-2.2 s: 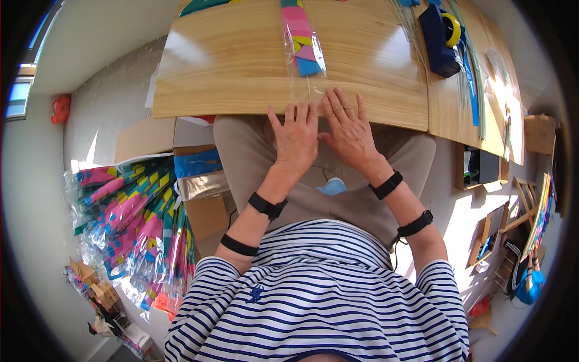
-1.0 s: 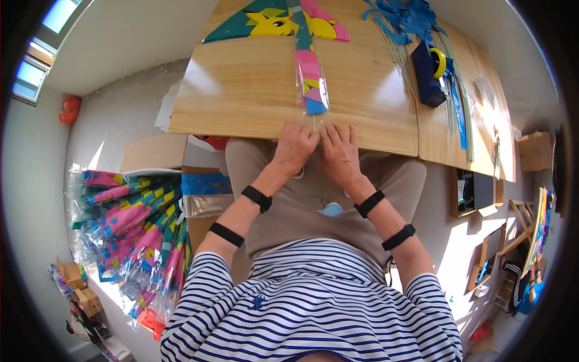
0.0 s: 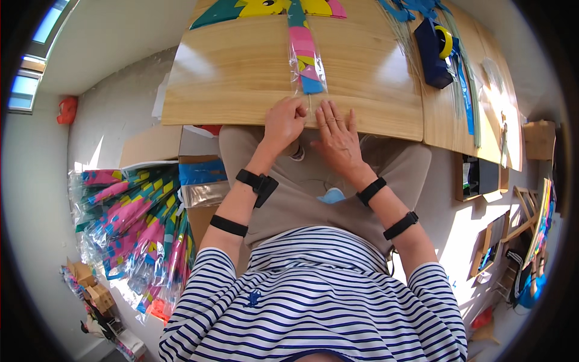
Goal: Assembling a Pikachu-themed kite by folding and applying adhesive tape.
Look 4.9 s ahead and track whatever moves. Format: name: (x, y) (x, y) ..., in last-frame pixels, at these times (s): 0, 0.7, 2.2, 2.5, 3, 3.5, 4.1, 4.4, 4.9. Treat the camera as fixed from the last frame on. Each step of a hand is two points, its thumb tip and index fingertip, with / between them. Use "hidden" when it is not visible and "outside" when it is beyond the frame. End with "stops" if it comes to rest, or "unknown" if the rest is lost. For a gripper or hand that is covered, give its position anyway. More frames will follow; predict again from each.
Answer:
rolled kite in clear plastic sleeve: (303, 47) (300, 50) (72, 227) (109, 223) (142, 205) (124, 205) stops
stack of folded Pikachu kite sheets: (267, 7) (267, 7) (267, 7) (267, 7) (267, 7) (267, 7) (267, 7) (267, 7) outside
left hand: (301, 117)/(300, 112) (313, 132)/(315, 129) (60, 244)/(61, 245) (96, 232)/(99, 236) (143, 204)/(150, 211) (152, 195)/(151, 196) (227, 72)/(220, 56) (211, 32)/(203, 23) (222, 19)/(216, 19)
right hand: (316, 144)/(320, 109) (328, 138)/(327, 113) (296, 176)/(293, 158) (278, 176)/(270, 163) (292, 168)/(290, 158) (396, 96)/(401, 95) (354, 58)/(360, 35) (325, 48)/(333, 23) (329, 52)/(334, 26)

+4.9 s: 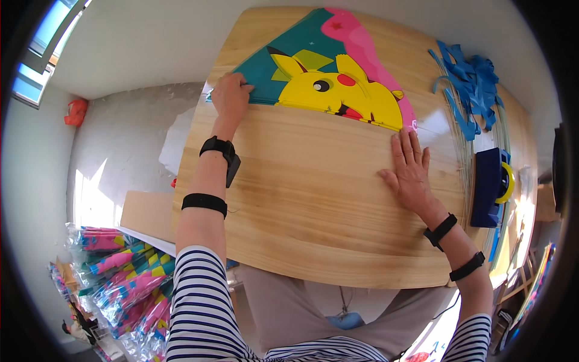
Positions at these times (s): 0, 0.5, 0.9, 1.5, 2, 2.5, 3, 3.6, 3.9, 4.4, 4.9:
stack of folded Pikachu kite sheets: (326, 72) (325, 75) (324, 76) (325, 75) (326, 75) (325, 78) (312, 129) (302, 162) (301, 163) (294, 163) (259, 205)
left hand: (250, 87)/(242, 84) (288, 107)/(282, 89) (284, 101)/(279, 88) (280, 96)/(271, 81) (254, 100)/(237, 84) (236, 101)/(218, 90) (224, 176)/(207, 162) (225, 216)/(213, 201) (224, 216)/(215, 203) (214, 207)/(216, 202) (214, 204)/(213, 197)
right hand: (383, 172)/(396, 136) (403, 117)/(418, 108) (404, 112)/(411, 111) (402, 119)/(411, 105) (407, 120)/(402, 98) (408, 124)/(402, 100) (406, 172)/(400, 146) (321, 216)/(320, 195) (290, 215)/(286, 195) (287, 213)/(285, 200) (289, 199)/(289, 196)

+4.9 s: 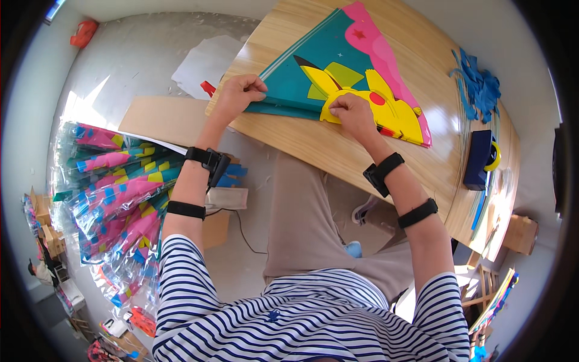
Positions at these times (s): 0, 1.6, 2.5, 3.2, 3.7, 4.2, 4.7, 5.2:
stack of folded Pikachu kite sheets: (303, 110) (361, 23) (370, 18) (361, 29) (374, 29) stops
single Pikachu kite sheet: (351, 81) (399, 47) (408, 70) (403, 116) (403, 128) (388, 165) (382, 183) (378, 181)
left hand: (261, 98)/(263, 91) (347, 61)/(352, 59) (337, 25)/(330, 20) (300, 14)/(293, 9) (319, 99)/(312, 104) (328, 151)/(326, 142) (337, 158)/(335, 148) (355, 135)/(354, 129)
right hand: (333, 110)/(332, 109) (397, 59)/(400, 59) (396, 94)/(398, 92) (396, 163)/(396, 159) (383, 179)/(382, 175) (367, 218)/(368, 214) (385, 198)/(402, 177) (382, 195)/(398, 174)

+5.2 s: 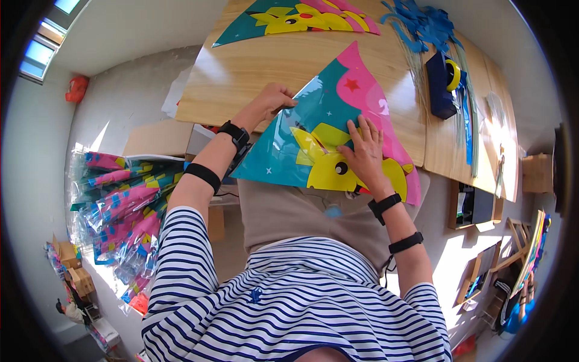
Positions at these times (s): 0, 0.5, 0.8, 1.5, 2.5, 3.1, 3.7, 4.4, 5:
single Pikachu kite sheet: (335, 136) (337, 137) (337, 142) (338, 142) (367, 150) (369, 147) (361, 126) (343, 136) (347, 148)
left hand: (298, 102)/(298, 97) (297, 106)/(296, 100) (290, 115)/(289, 110) (335, 86)/(332, 79) (359, 121)/(358, 113) (369, 123)/(361, 114) (361, 117)/(359, 114) (351, 111)/(353, 104) (340, 101)/(346, 98)
right hand: (343, 148)/(351, 123) (342, 151)/(351, 125) (343, 157)/(347, 130) (343, 157)/(349, 132) (380, 129)/(386, 123) (392, 128)/(395, 118) (388, 95)/(391, 95) (351, 102)/(365, 82) (383, 117)/(391, 102)

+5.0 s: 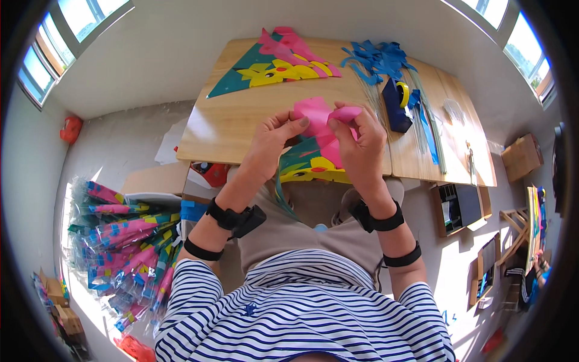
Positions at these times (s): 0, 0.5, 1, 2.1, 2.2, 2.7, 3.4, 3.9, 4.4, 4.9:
single Pikachu kite sheet: (315, 149) (303, 130) (307, 140) (311, 142) (311, 141) (310, 133) (332, 141) (329, 145) (324, 130) (315, 116)
left hand: (305, 118)/(310, 117) (191, 94)/(194, 93) (174, 105)/(175, 105) (255, 135)/(241, 123) (250, 134)/(235, 123) (253, 91)/(252, 88) (296, 124)/(298, 110) (291, 122)/(280, 113) (286, 83)/(288, 81) (281, 61)/(280, 58)
right hand: (335, 122)/(337, 110) (422, 130)/(422, 125) (439, 165)/(438, 163) (359, 172)/(363, 151) (355, 173)/(360, 153) (355, 188)/(360, 167) (335, 182)/(339, 162) (332, 180)/(337, 160) (331, 184)/(336, 161) (324, 191)/(327, 167)

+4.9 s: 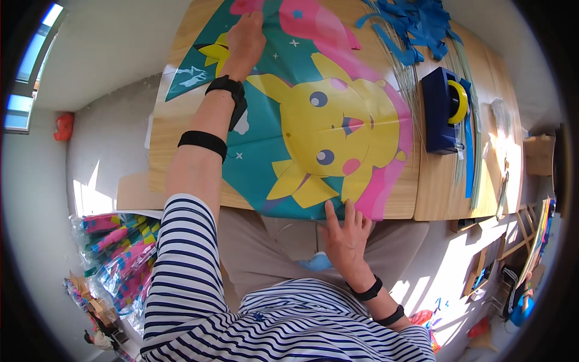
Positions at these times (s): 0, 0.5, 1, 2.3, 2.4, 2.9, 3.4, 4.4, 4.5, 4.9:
single Pikachu kite sheet: (317, 125) (320, 130) (306, 158) (302, 164) (300, 165) (299, 162) (301, 165) (301, 166) (304, 168) (307, 154)
left hand: (260, 27)/(259, 21) (294, 166)/(294, 138) (272, 220)/(266, 197) (286, 216)/(278, 183) (286, 216)/(277, 183) (273, 213)/(252, 177) (214, 188)/(191, 169) (261, 212)/(242, 181) (261, 213)/(242, 181) (269, 202)/(247, 166)
right hand: (325, 230)/(330, 203) (335, 203)/(346, 177) (314, 237)/(323, 214) (295, 211)/(303, 182) (291, 210)/(300, 181) (288, 211)/(290, 182) (289, 212)/(291, 182) (286, 217)/(291, 185) (293, 216)/(299, 185) (351, 189)/(367, 160)

